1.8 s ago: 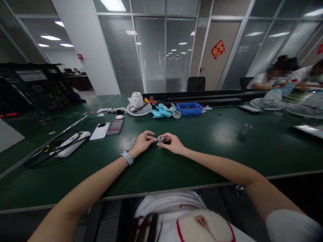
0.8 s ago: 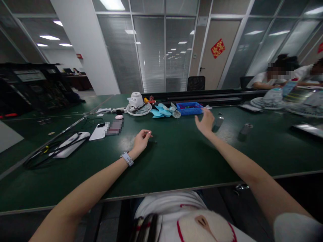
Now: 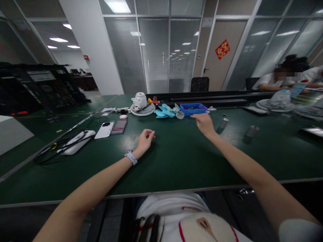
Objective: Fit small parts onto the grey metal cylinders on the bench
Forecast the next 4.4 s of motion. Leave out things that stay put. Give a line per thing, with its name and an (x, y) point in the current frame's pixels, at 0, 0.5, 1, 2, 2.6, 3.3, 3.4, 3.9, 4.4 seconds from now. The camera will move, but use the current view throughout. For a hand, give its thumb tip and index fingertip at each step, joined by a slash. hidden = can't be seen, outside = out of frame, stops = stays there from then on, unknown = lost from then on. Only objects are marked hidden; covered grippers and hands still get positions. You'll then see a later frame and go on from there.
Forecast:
grey metal cylinder: (224, 124) (224, 123) (225, 123) (224, 123) (212, 120) (168, 140) (169, 140) (168, 139) (217, 121)
small dark metal part: hidden hidden (225, 121) (225, 120) (212, 118) hidden hidden hidden (161, 142)
left hand: (155, 132)/(153, 133) (155, 132)/(153, 133) (155, 133)/(153, 133) (155, 133)/(154, 133) (155, 134)/(154, 133) (167, 137)/(168, 136) (167, 136)/(168, 135) (160, 140)/(161, 140) (156, 134)/(154, 138)
right hand: (197, 121)/(190, 118) (225, 119)/(220, 117) (220, 123)/(228, 119) (219, 125)/(226, 121) (205, 122)/(210, 118) (164, 146)/(165, 137) (164, 146)/(165, 137) (165, 145)/(165, 136) (211, 121)/(216, 117)

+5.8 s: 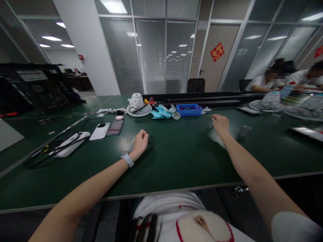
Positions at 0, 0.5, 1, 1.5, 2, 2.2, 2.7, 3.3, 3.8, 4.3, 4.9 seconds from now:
grey metal cylinder: (212, 123) (212, 123) (214, 122) (215, 121) (215, 122) (215, 122) (215, 122) (164, 137) (163, 139) (166, 137) (218, 123)
small dark metal part: hidden hidden hidden hidden (215, 120) (215, 120) (215, 120) (164, 135) (161, 139) (159, 142) (158, 143)
left hand: (147, 135)/(146, 137) (147, 135)/(146, 137) (147, 135)/(146, 137) (149, 135)/(147, 138) (149, 136)/(148, 134) (147, 136)/(150, 136) (147, 137)/(151, 137) (161, 136)/(163, 134) (161, 134)/(162, 133) (158, 142)/(158, 141) (153, 135)/(155, 135)
right hand: (214, 118)/(210, 117) (215, 119)/(209, 118) (214, 119)/(209, 119) (211, 119)/(215, 119) (208, 122)/(214, 120) (208, 122)/(214, 120) (209, 121)/(214, 121) (161, 141)/(162, 134) (160, 145)/(160, 137) (164, 138)/(165, 132) (213, 122)/(221, 121)

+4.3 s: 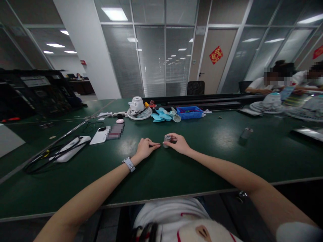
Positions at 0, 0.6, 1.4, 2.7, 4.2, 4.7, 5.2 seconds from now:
grey metal cylinder: (167, 141) (220, 125) (218, 127) hidden (219, 126) (192, 125) (165, 143)
small dark metal part: (160, 145) (159, 146) hidden hidden (220, 124) (192, 123) hidden
left hand: (159, 145)/(159, 144) (154, 138)/(156, 138) (151, 137)/(152, 139) (152, 138)/(153, 139) (150, 138)/(152, 137) (154, 138)/(155, 137) (165, 140)/(165, 139)
right hand: (165, 142)/(166, 136) (214, 124)/(222, 124) (170, 142)/(163, 140) (220, 121)/(216, 118) (214, 126)/(221, 124) (186, 126)/(191, 125) (160, 148)/(163, 143)

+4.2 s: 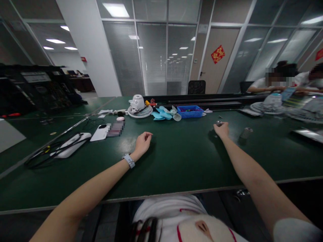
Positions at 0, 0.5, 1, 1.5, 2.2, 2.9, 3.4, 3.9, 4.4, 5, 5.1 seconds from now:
grey metal cylinder: (219, 125) (192, 124) (165, 141) (164, 141) (223, 125) stops
small dark metal part: (220, 123) (192, 122) hidden hidden (159, 144) hidden hidden hidden hidden (223, 123) (223, 123)
left hand: (150, 136)/(152, 135) (154, 136)/(155, 135) (165, 138)/(165, 137) (158, 143)/(159, 142) (149, 136)/(153, 134) (146, 139)/(150, 137) stops
right hand: (214, 125)/(220, 123) (186, 125)/(191, 124) (160, 146)/(163, 141) (160, 147)/(162, 141) (218, 125)/(226, 125) (161, 150)/(155, 147) (212, 117)/(212, 117) (223, 120)/(223, 121) (224, 120)/(225, 121) (217, 125)/(224, 125) (217, 125)/(223, 125)

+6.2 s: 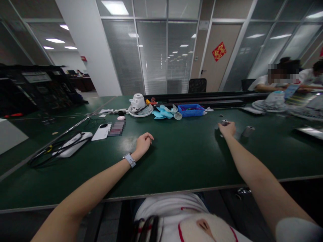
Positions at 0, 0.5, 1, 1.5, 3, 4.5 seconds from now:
grey metal cylinder: (225, 124) (174, 131) (167, 140) (166, 140) (223, 125) (223, 123)
small dark metal part: (225, 122) (174, 129) hidden hidden hidden hidden
left hand: (148, 140)/(153, 139) (156, 136)/(159, 134) (167, 137)/(168, 136) (161, 143)/(162, 142) (154, 137)/(158, 136) (155, 137)/(158, 137)
right hand: (219, 124)/(226, 123) (171, 136)/(174, 130) (164, 146)/(166, 140) (163, 147)/(166, 140) (169, 143)/(161, 144) (218, 123)/(225, 122)

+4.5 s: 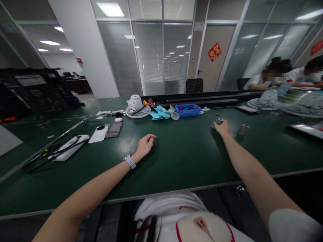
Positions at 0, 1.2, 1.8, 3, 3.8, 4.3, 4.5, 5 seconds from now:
grey metal cylinder: (220, 122) (219, 123) (220, 122) (163, 141) (205, 117) (213, 120) (217, 122) (217, 122)
small dark metal part: hidden hidden hidden (164, 139) (160, 142) (159, 144) (159, 144) hidden
left hand: (153, 138)/(156, 137) (153, 138)/(156, 138) (153, 138)/(156, 137) (162, 137)/(164, 136) (158, 142)/(159, 141) (149, 132)/(150, 134) stops
right hand: (215, 122)/(221, 120) (214, 124)/(221, 122) (215, 123)/(222, 122) (160, 148)/(162, 142) (199, 117)/(204, 117) (200, 120)/(207, 113) (166, 138)/(162, 133) (194, 120)/(190, 118)

